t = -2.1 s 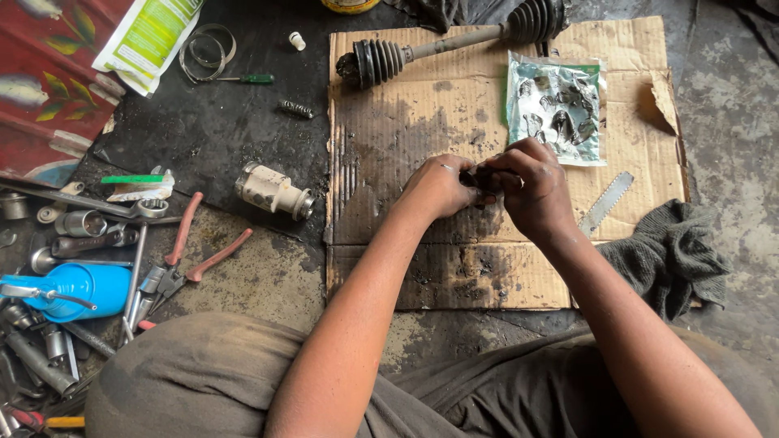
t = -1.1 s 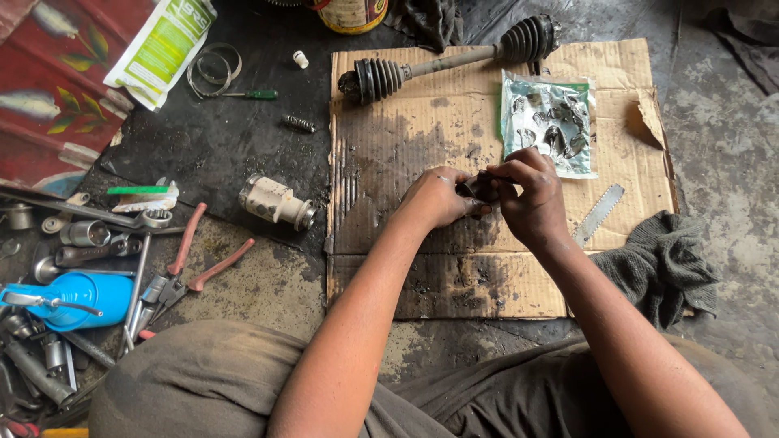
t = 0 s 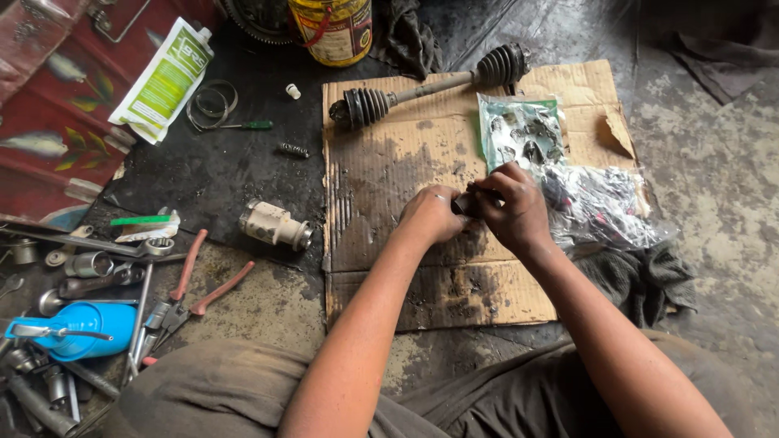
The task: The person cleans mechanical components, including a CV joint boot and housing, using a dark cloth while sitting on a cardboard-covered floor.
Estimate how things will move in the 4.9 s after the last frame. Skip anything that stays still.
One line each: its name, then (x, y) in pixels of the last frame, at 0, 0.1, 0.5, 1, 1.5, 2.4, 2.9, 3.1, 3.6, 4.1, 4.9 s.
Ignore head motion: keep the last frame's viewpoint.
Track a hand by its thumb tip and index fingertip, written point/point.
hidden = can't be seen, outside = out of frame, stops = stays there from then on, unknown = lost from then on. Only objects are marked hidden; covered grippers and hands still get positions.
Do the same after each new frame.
reddish-brown folded sandpaper: (486, 197) (484, 196) (495, 186) (481, 195) (483, 192) (484, 195) (471, 203) (481, 197) (507, 185) (463, 200) hidden
left hand: (474, 225)/(459, 203) (475, 224)/(460, 207) (477, 229)/(458, 208) (474, 232)/(446, 184) (471, 234)/(445, 178) (470, 230)/(444, 177) (471, 229)/(451, 178) (469, 231)/(450, 181) (478, 238)/(449, 174) (473, 239)/(447, 202) (477, 239)/(441, 163)
right hand: (478, 194)/(477, 186) (477, 196)/(479, 189) (495, 187)/(488, 184) (482, 197)/(480, 193) (480, 196)/(482, 190) (484, 198)/(486, 197) (468, 207)/(471, 201) (483, 194)/(487, 193) (508, 195)/(508, 190) (469, 199)/(464, 188) (484, 206)/(467, 216)

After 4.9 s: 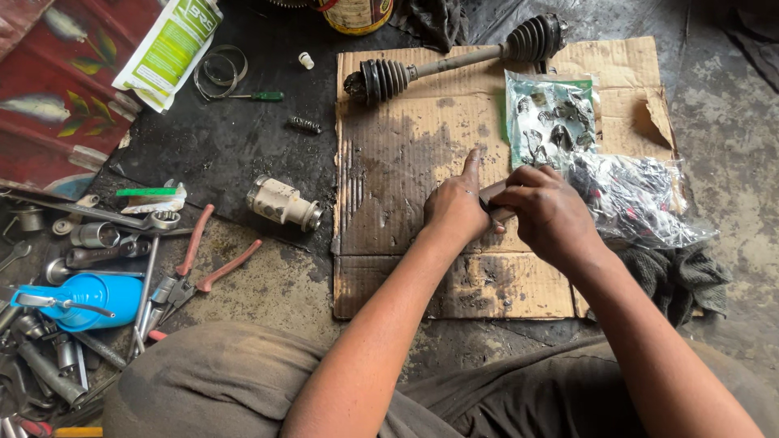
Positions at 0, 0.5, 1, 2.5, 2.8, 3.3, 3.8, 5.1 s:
left hand: (501, 230)/(468, 147) (501, 229)/(473, 147) (503, 228)/(472, 145) (497, 226)/(474, 148) (495, 222)/(471, 145) (498, 228)/(475, 133) (495, 230)/(469, 137) (490, 209)/(472, 185)
right hand: (513, 196)/(493, 205) (516, 198)/(496, 195) (508, 198)/(491, 193) (504, 187)/(491, 187) (507, 192)/(496, 196) (504, 190)/(496, 193) (497, 196)/(485, 190) (502, 190)/(494, 181)

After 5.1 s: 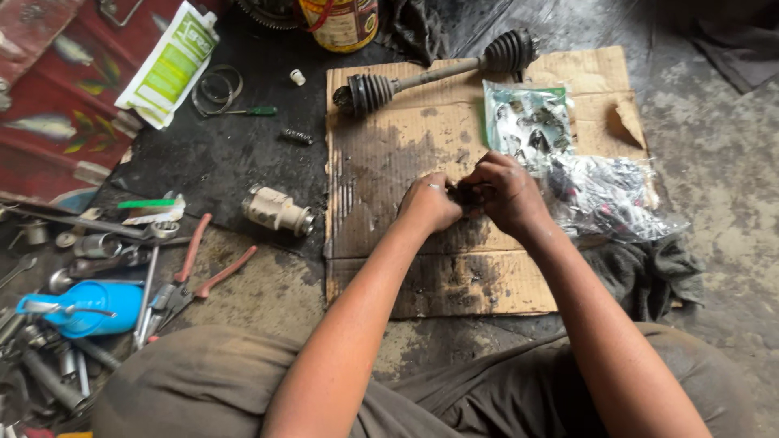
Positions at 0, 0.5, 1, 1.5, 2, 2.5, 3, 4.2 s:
right hand: (472, 192)/(464, 183) (469, 191)/(464, 184) (473, 183)/(466, 181) (467, 181)/(470, 176) (479, 184)/(468, 178) (477, 185)/(471, 180) (475, 181)/(471, 177) (481, 176)/(479, 174)

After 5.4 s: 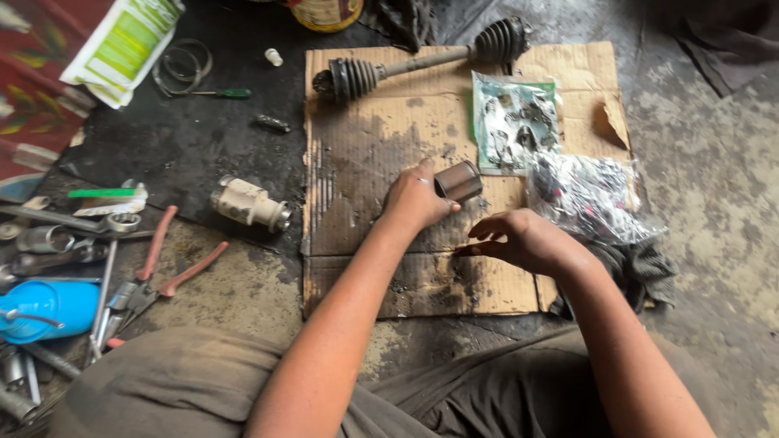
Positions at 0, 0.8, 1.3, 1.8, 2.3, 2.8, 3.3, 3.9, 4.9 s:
dark metal CV joint housing with splined shaft: (454, 184) (459, 188) (460, 187) (459, 188) (459, 187) (460, 190) (439, 204) stops
reddish-brown folded sandpaper: (470, 251) (493, 245) stops
clear plastic bag of parts: (588, 198) (574, 179) (584, 165) (571, 167) (571, 158) (643, 149) (539, 136) (544, 171) (541, 186)
left hand: (458, 209)/(429, 164) (449, 219)/(432, 160) (460, 214)/(428, 162) (460, 224)/(425, 189) (460, 223)/(428, 188) (462, 225)/(430, 188) (549, 178)/(502, 118) (530, 205)/(513, 164) (538, 206)/(521, 164)
right hand: (480, 250)/(473, 235) (598, 157)/(598, 164) (629, 131)/(638, 126) (610, 231)/(636, 231) (570, 184)/(586, 153) (702, 142)/(681, 135) (575, 126)/(567, 111) (539, 155)/(559, 128) (595, 137)/(640, 99)

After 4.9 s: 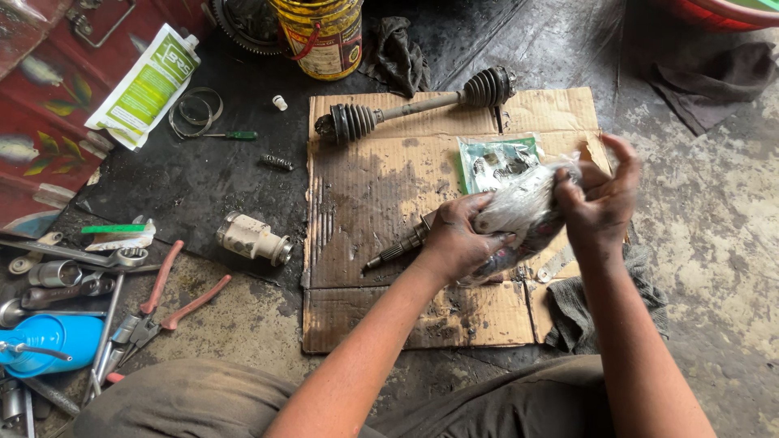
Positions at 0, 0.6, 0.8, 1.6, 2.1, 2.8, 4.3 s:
clear plastic bag of parts: (517, 219) (492, 198) (387, 121) (155, 344) stops
dark gray cloth rag: (592, 307) (592, 307) (592, 307) (592, 307) (642, 280) (598, 257) (740, 265)
left hand: (517, 238)/(500, 199) (494, 211)/(457, 161) (386, 161)/(359, 98) (492, 330)/(516, 293) (601, 268)/(627, 257) (597, 228)/(614, 219) (464, 143)/(448, 86)
right hand: (567, 174)/(603, 140) outside outside outside (773, 164)/(771, 144) (557, 225)/(695, 107) (730, 170)/(726, 145)

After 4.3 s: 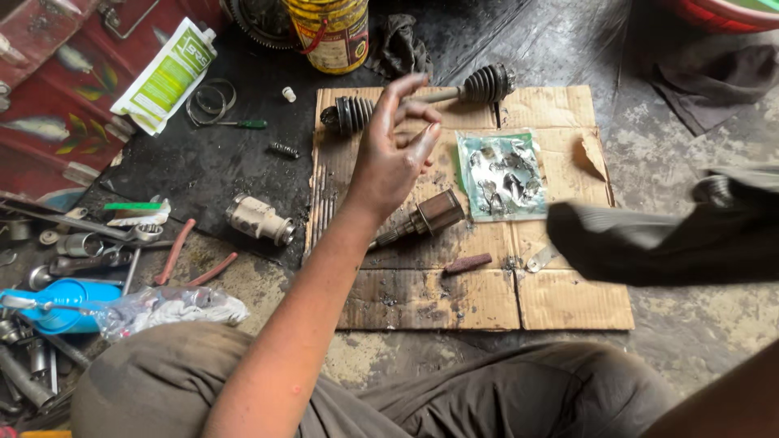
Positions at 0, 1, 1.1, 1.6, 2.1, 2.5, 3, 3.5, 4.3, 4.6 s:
dark metal CV joint housing with splined shaft: (426, 219) (437, 214) (439, 217) (437, 211) (442, 204) stops
reddish-brown folded sandpaper: (467, 263) (481, 210) (486, 200) (475, 189) (459, 200) (460, 206) (456, 203) (449, 222) (447, 218) (446, 212)
dark gray cloth rag: (669, 237) (581, 249) stops
left hand: (439, 128)/(427, 77) (448, 249)/(417, 196) (445, 251)/(418, 198) (435, 245)/(423, 197) (449, 235)/(425, 189) (440, 232)/(427, 187) (435, 230)/(427, 186) (441, 238)/(430, 190) stops
right hand: (668, 154)/(667, 132) (492, 227)/(473, 211) (497, 210)/(490, 199) (480, 197)/(472, 185) (461, 210)/(459, 204) (466, 203)/(471, 207) (462, 206)/(469, 214) (453, 227)/(459, 232) (448, 221)/(451, 226) (448, 217)/(455, 225)

